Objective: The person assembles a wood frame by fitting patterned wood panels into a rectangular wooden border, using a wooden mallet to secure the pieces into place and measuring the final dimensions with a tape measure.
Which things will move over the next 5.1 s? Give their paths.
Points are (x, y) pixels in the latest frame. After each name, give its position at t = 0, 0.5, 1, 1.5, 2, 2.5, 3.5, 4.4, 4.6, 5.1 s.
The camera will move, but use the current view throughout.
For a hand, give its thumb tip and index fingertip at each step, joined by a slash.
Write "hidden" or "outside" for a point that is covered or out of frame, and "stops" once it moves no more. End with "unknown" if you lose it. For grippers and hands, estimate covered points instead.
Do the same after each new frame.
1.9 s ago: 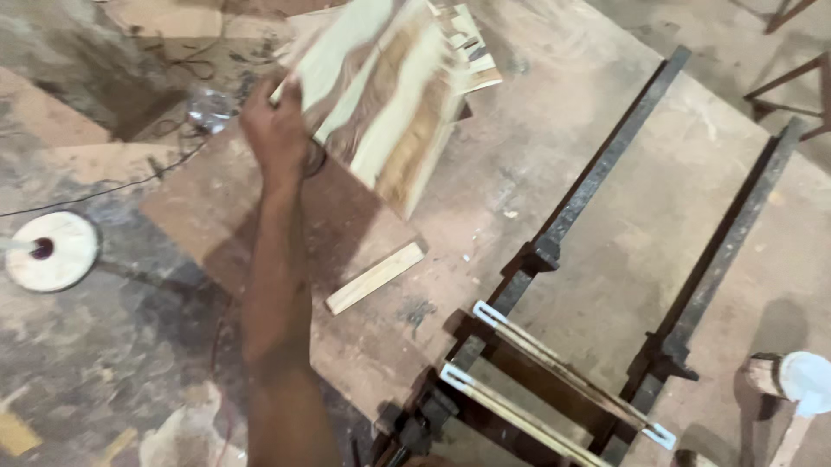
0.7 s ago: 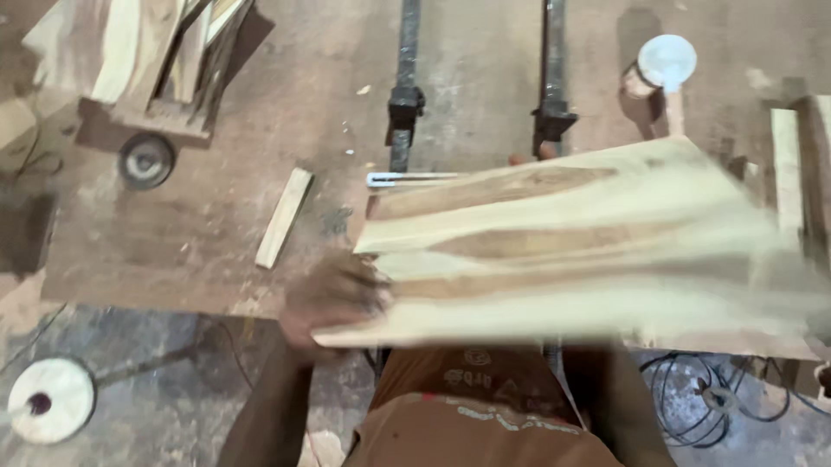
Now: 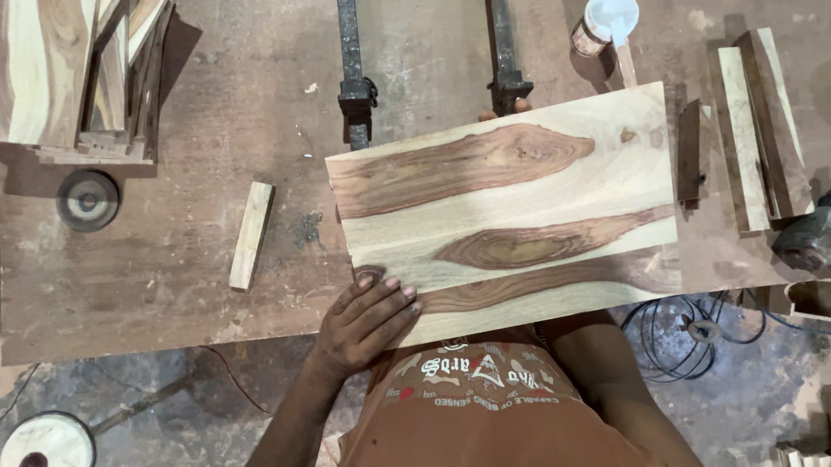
patterned two-tone wood panel: (506, 214) (464, 166) (447, 164) (444, 172) (443, 169) (452, 170) (488, 228) (517, 222) (517, 226) (513, 228)
left hand: (409, 317)/(416, 304) (291, 254)/(293, 229) (288, 209)/(297, 197) (300, 205)/(304, 192) (297, 208)/(304, 195) (317, 210)/(321, 201) (439, 256)/(449, 221) (480, 246)/(487, 216) (480, 239)/(487, 222) (491, 229)/(491, 220)
right hand: (586, 193)/(545, 178) (564, 176)/(541, 173) (533, 202)/(529, 196) (531, 212)/(523, 182) (530, 213)/(524, 187) (531, 211)/(523, 197) (585, 246)/(585, 224) (653, 168)/(623, 170) stops

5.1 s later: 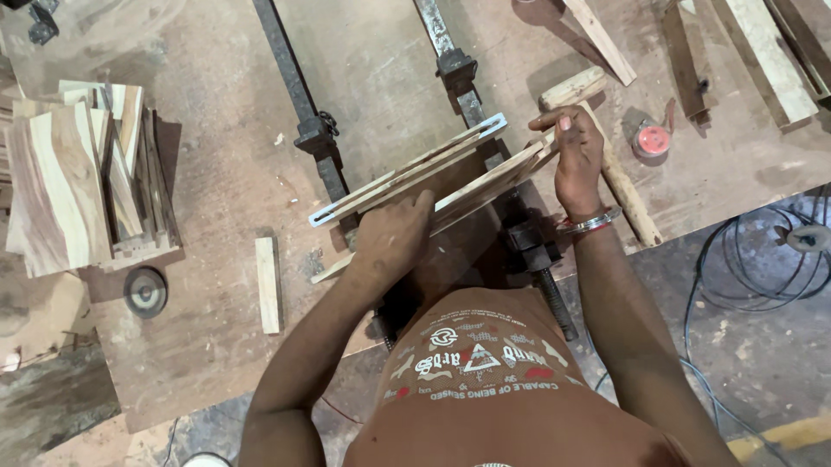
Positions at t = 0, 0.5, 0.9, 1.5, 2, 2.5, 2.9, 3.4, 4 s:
patterned two-tone wood panel: (444, 214) (441, 207) (441, 204) (435, 199) (418, 205) (418, 203) (414, 199) (416, 200) (401, 201)
grooved wooden rail with glued ends: (450, 223) (450, 223) (450, 223) (450, 223) (448, 231) (453, 240) (446, 235) (443, 228) (434, 217)
pale short frame piece with tenons: (539, 154) (538, 149) (537, 152) (529, 148) (513, 142) (507, 135) (509, 133) (505, 131) (502, 134)
left hand: (422, 221)/(420, 212) (427, 223)/(422, 209) (429, 226)/(425, 208) (427, 214)/(426, 202) (426, 220)/(423, 207) (427, 229)/(422, 215) (430, 223)/(423, 201) (431, 214)/(421, 213) (416, 228)/(411, 183)
right hand: (565, 116)/(543, 123) (574, 117)/(550, 121) (577, 122)/(555, 119) (579, 120)/(553, 119) (577, 125)/(551, 124) (585, 139)/(565, 134) (595, 142)/(569, 136) stops

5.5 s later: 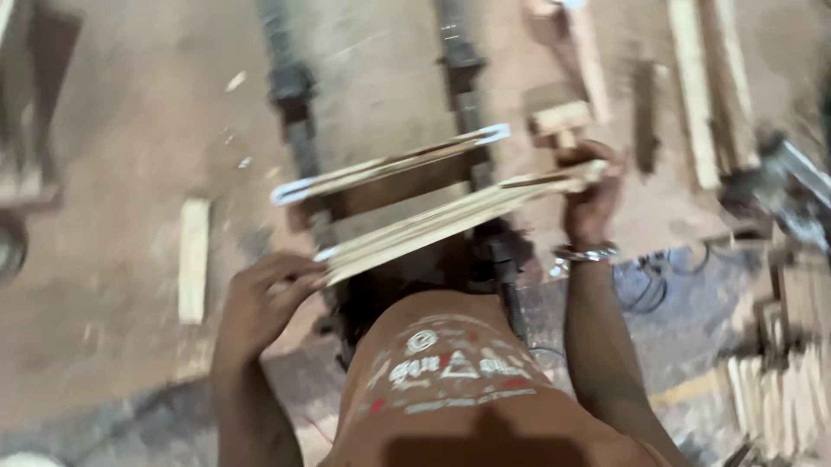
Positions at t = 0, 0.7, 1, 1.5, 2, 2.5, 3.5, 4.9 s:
patterned two-tone wood panel: (435, 227) (412, 261) (412, 261) (412, 261) (412, 261) (412, 261) (429, 247) (424, 230)
grooved wooden rail with glued ends: (422, 221) (405, 247) (405, 247) (405, 247) (405, 247) (405, 247) (405, 247) hidden
pale short frame piece with tenons: (558, 179) (569, 202) stops
dark brown short frame piece with tenons: (648, 114) (648, 114) (673, 112) (712, 197) (710, 251) (401, 367) (152, 346) (242, 295)
left hand: (320, 278)/(320, 263) (239, 336)/(227, 306) (225, 344)/(209, 310) (296, 322)/(284, 287) (334, 362)/(322, 328) (423, 422)/(376, 282) (144, 338)/(110, 319) (248, 274)/(223, 275)
right hand: (613, 172)/(588, 146) (649, 148)/(672, 148) (663, 148)/(660, 145) (649, 280)/(637, 212) (644, 280)/(622, 241) (483, 344)/(447, 285) (481, 281)/(484, 251) (416, 260)/(415, 242)

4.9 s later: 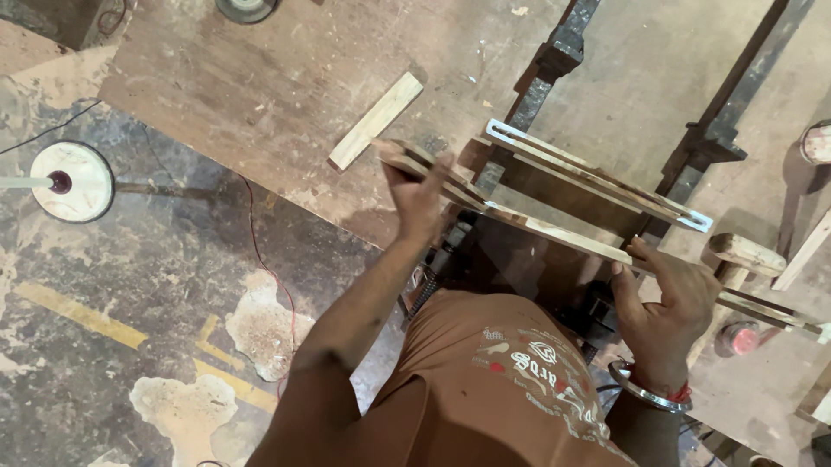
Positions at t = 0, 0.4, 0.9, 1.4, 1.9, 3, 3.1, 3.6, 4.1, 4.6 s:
patterned two-tone wood panel: (584, 246) (583, 243) (595, 247) (597, 253) (599, 265) (584, 277) (583, 271) (608, 263) (611, 255) (625, 254)
grooved wooden rail with glued ends: hidden hidden (574, 234) (582, 238) (579, 240) (557, 244) (556, 240) (567, 239) (570, 228) (568, 223)
grooved wooden rail with glued ends: (597, 176) (597, 176) (597, 176) (597, 176) (597, 176) (597, 176) (597, 176) (597, 176) (579, 184) (636, 186)
pale short frame piece with tenons: (760, 309) (760, 309) (756, 298) (748, 289) (745, 281) (757, 277) (752, 270) (731, 245) (697, 233) (745, 266)
dark brown short frame piece with tenons: (428, 173) (465, 191) (497, 209) (508, 212) (516, 197) (508, 204) (507, 198) (499, 220) (506, 223) (495, 199)
left hand: (446, 161)/(405, 145) (464, 202)/(457, 171) (494, 218)/(490, 189) (503, 223)/(495, 189) (505, 232)/(512, 176) (451, 202)/(472, 150) (459, 202)/(467, 153) (513, 251)/(513, 198) (508, 246)/(509, 205) (513, 218)/(499, 180)
right hand: (617, 263)/(635, 249) (617, 262)/(632, 251) (617, 259)/(629, 248) (617, 260)/(627, 251) (617, 256)/(627, 248) (596, 280)/(621, 256) (600, 284)/(624, 254) (669, 137)/(653, 128) (566, 152)/(578, 176) (640, 153)/(655, 183)

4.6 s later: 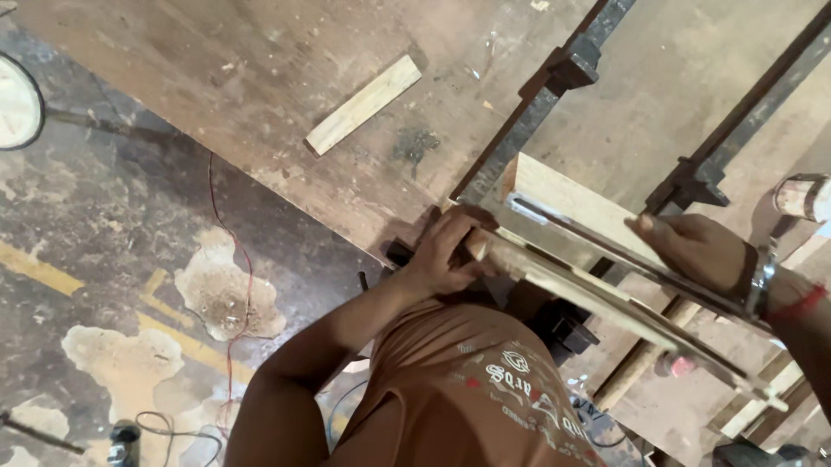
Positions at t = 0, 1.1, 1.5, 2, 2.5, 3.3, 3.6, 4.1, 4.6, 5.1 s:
patterned two-tone wood panel: (597, 309) (546, 317) (563, 326) (579, 334) (606, 373) (604, 288) (570, 225) (554, 224) (542, 228) (543, 225)
grooved wooden rail with glued ends: (545, 257) hidden hidden hidden hidden (582, 331) (532, 273) (511, 281) (506, 286) (501, 283)
grooved wooden rail with glued ends: (623, 244) (594, 310) (590, 314) (582, 303) (599, 331) (631, 233) (618, 174) (603, 165) (582, 168) (586, 166)
pale short frame piece with tenons: (714, 363) hidden hidden hidden hidden (678, 332) (669, 294) (630, 293) (621, 286) (619, 289)
dark brown short frame piece with tenons: (483, 244) (465, 252) hidden hidden hidden (545, 268) (472, 167) (483, 145) (470, 158) (468, 155)
left hand: (499, 269)/(491, 224) (471, 290)/(486, 201) (519, 258)/(529, 249) (496, 281)/(510, 245) (698, 406)/(765, 356) (540, 307)/(558, 303) (463, 168)/(441, 139) (477, 161)/(464, 156) (467, 171)/(447, 169) (462, 165)/(448, 160)
right hand: (639, 219)/(642, 244) (608, 344)/(619, 293) (594, 330)/(610, 292) (664, 392)/(712, 403) (642, 347)/(704, 346) (631, 306)/(682, 298) (635, 289)/(683, 283) (609, 280)/(632, 272) stops

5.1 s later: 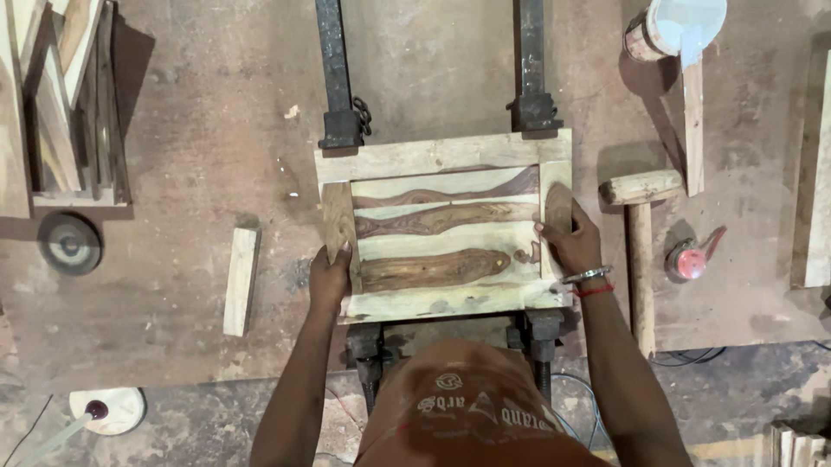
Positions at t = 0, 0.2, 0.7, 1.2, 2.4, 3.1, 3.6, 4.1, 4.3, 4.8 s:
patterned two-tone wood panel: (448, 228) (454, 227) (443, 212) (460, 212) (459, 212) (462, 219) (464, 218) (465, 219) (464, 217) (457, 220)
grooved wooden rail with glued ends: (454, 300) (459, 297) (454, 280) (450, 280) (455, 279) (464, 288) (466, 286) (466, 287) (464, 285) (470, 290)
grooved wooden rail with glued ends: (444, 156) (452, 153) (440, 143) (458, 146) (453, 146) (459, 146) (459, 146) (460, 145) (461, 143) (453, 154)
pale short frame piece with tenons: (557, 221) (563, 222) (550, 203) (565, 212) (562, 207) (569, 210) (571, 209) (573, 212) (563, 216) (555, 222)
dark brown short frame piece with tenons: (340, 237) (347, 231) (346, 223) (357, 217) (358, 221) (360, 228) stops
left hand: (346, 246)/(345, 246) (354, 243)/(347, 239) (356, 292)/(342, 269) (367, 282)/(345, 268) (369, 285)/(347, 274) (371, 296)/(349, 284) (374, 295)/(354, 284) (375, 293)/(353, 281) (373, 293)/(352, 281) (374, 256)/(329, 236)
right hand: (538, 225)/(559, 195) (548, 227)/(571, 199) (550, 275)/(560, 252) (542, 262)/(580, 258) (551, 259)/(588, 263) (543, 172)/(563, 157) (549, 171)/(563, 153) (546, 173)/(576, 164) (549, 171)/(586, 163) (525, 203)/(555, 177)

